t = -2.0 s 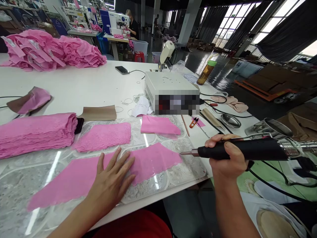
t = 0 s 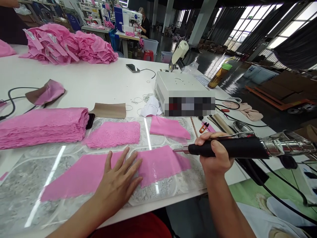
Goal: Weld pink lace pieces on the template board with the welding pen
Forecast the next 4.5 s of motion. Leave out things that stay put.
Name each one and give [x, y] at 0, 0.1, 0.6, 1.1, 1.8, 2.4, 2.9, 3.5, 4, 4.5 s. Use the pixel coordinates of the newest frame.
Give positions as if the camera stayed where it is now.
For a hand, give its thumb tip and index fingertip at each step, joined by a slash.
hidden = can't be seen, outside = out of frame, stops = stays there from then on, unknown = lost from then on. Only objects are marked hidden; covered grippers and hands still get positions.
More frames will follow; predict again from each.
black ultrasonic welding pen: [238, 147] [238, 148] [223, 147] [211, 145] [196, 146] [193, 151] [181, 157] [180, 157] [189, 172] [190, 174]
left hand: [139, 174]/[143, 161] [141, 175]/[143, 161] [142, 178]/[142, 164] [141, 178]/[141, 164] [141, 179]/[140, 165] [121, 172]/[132, 162] [120, 174]/[135, 162] [121, 175]/[138, 163] stops
right hand: [213, 142]/[213, 139] [212, 142]/[213, 140] [201, 141]/[202, 137] [191, 141]/[192, 136] [178, 142]/[179, 137] [176, 146]/[176, 141] [167, 154]/[167, 147] [165, 155]/[165, 149] [174, 168]/[171, 161] [170, 170]/[169, 165]

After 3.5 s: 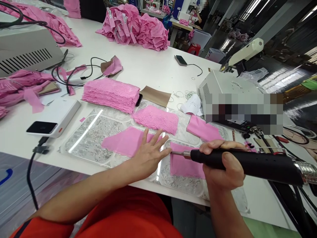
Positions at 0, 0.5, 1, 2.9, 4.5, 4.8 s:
black ultrasonic welding pen: [250, 163] [261, 181] [258, 180] [264, 206] stops
pink layered lace panel: [187, 164] [187, 164] [187, 164] [173, 144] hidden [135, 129]
left hand: [154, 153]/[171, 150] [154, 153]/[171, 151] [155, 153]/[171, 151] [165, 132]/[167, 133] [108, 147]/[107, 149] [86, 112]/[84, 116]
right hand: [223, 154]/[225, 149] [234, 171]/[233, 163] [228, 171]/[229, 165] [204, 208]/[204, 199] unknown

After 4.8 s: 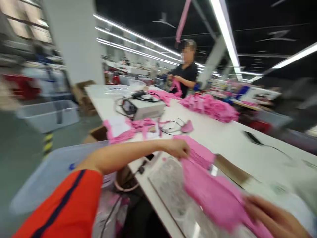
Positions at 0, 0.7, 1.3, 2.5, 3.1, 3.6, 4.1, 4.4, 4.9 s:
pink layered lace panel: [218, 197] [200, 143] hidden hidden hidden hidden hidden hidden hidden
sheer pink lace piece: hidden hidden [237, 193] [229, 220] [226, 221] stops
sheer pink lace piece: hidden hidden hidden hidden [239, 198] [239, 198] [256, 209] [246, 199] outside
left hand: [187, 157]/[187, 160] [181, 136]/[180, 138] [216, 184]/[212, 183] [194, 196]/[189, 199] [218, 189]/[214, 185] [218, 178]/[216, 182] [226, 182]/[227, 184] [253, 212]/[235, 198] outside

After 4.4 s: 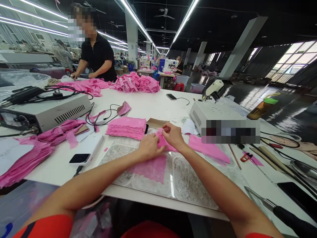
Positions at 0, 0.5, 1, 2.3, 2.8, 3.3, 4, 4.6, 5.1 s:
sheer pink lace piece: [163, 139] [196, 144] [205, 173] [199, 174] [199, 174] hidden hidden hidden hidden
plain pink fabric piece: hidden hidden hidden [207, 144] [207, 160] [207, 170] [212, 171] [200, 174] [200, 174]
plain pink fabric piece: hidden hidden hidden hidden hidden hidden hidden [146, 157] [153, 165]
left hand: [165, 144]/[158, 144] [180, 153]/[179, 153] [185, 170]/[188, 173] [200, 141]/[198, 139] [195, 160]/[194, 164] [189, 172]/[189, 177] [198, 169]/[195, 174] [150, 143]/[150, 155] [144, 158]/[138, 158]
right hand: [165, 131]/[162, 130] [208, 143]/[205, 148] [233, 183]/[231, 181] [203, 149]/[202, 145] [218, 165]/[212, 162] [224, 177]/[218, 180] [213, 156]/[208, 155] [153, 153]/[146, 146] [171, 164]/[171, 167]

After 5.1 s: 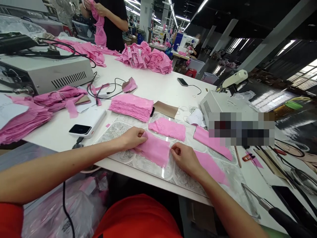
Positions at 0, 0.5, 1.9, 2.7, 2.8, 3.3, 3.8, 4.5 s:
plain pink fabric piece: [155, 148] [152, 149] [133, 137] stops
left hand: [147, 140]/[141, 139] [132, 144]/[143, 139] [150, 151]/[157, 151] [192, 169]/[198, 165] [192, 168]/[198, 165] [193, 168]/[198, 165] [197, 166]/[203, 163] [208, 171]/[215, 170]
right hand: [173, 150]/[173, 153] [164, 156]/[163, 156] unknown

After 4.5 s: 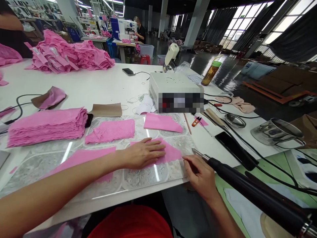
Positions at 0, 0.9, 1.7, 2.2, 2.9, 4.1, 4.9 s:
black ultrasonic welding pen: [258, 192] [258, 192] [260, 185] [258, 175] [251, 169] [211, 167] [183, 172]
left hand: [157, 161]/[165, 155] [160, 162]/[170, 157] [159, 163]/[169, 157] [159, 162]/[169, 157] [159, 163]/[168, 157] [131, 155]/[143, 156] [132, 169]/[134, 172]
right hand: [187, 162]/[182, 159] [201, 174]/[202, 168] [232, 167]/[247, 163] [226, 162]/[232, 156] [219, 158]/[226, 154] [220, 161]/[215, 152] [176, 165]/[174, 153]

